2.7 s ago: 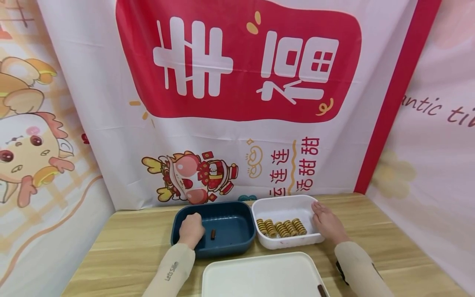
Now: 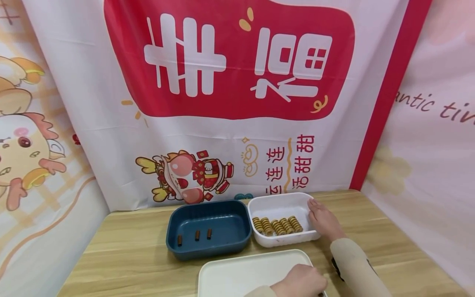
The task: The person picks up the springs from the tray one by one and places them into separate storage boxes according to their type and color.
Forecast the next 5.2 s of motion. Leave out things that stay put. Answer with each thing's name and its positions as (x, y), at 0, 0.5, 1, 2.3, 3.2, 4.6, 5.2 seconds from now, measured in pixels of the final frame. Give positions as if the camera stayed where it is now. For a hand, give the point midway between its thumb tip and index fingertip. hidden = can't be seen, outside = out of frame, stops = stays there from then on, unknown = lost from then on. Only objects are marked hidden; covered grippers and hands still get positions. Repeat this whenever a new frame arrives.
small brown spring: hidden hidden hidden hidden hidden (273, 249) (242, 234)
left hand: (312, 288) (315, 294) outside outside outside (271, 248) (242, 234)

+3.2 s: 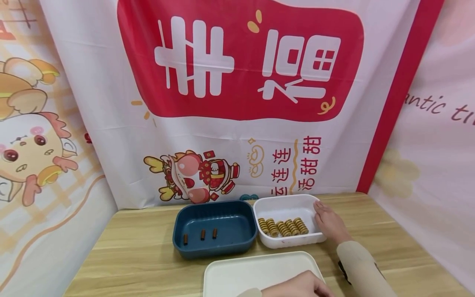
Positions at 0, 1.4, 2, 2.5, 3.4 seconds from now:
small brown spring: hidden (279, 250) (248, 234) (215, 232) hidden
left hand: outside (277, 249) (248, 234) (215, 230) (204, 227)

